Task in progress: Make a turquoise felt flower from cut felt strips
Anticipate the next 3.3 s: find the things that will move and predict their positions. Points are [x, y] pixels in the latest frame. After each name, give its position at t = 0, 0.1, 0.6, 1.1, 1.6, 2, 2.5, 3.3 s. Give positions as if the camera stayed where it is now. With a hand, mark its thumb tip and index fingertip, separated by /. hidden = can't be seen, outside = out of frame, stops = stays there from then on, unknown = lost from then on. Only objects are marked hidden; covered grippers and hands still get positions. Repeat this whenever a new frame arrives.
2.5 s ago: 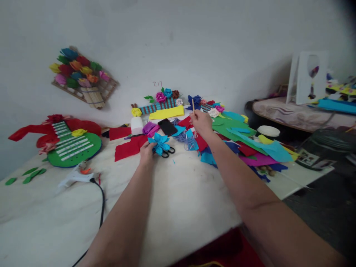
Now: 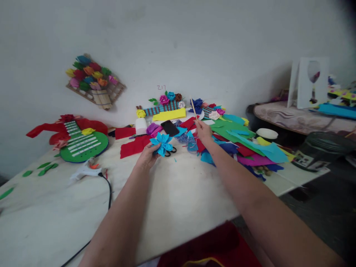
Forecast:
turquoise felt flower: [162, 143] [164, 144] [165, 148] [164, 154] [165, 157] stops
thin wooden stick: [195, 114] [196, 114] [200, 113] [161, 131] [165, 146] [161, 138] [164, 146] [166, 148]
left hand: [161, 144]/[161, 142] [163, 145]/[162, 143] [165, 147]/[163, 145] [164, 152]/[162, 152] stops
right hand: [196, 122]/[194, 125] [199, 121]/[196, 124] [202, 120]/[199, 122] [174, 136]/[172, 137] [174, 145]/[167, 142] [172, 144]/[169, 142] [171, 146]/[169, 149] [170, 147]/[169, 150]

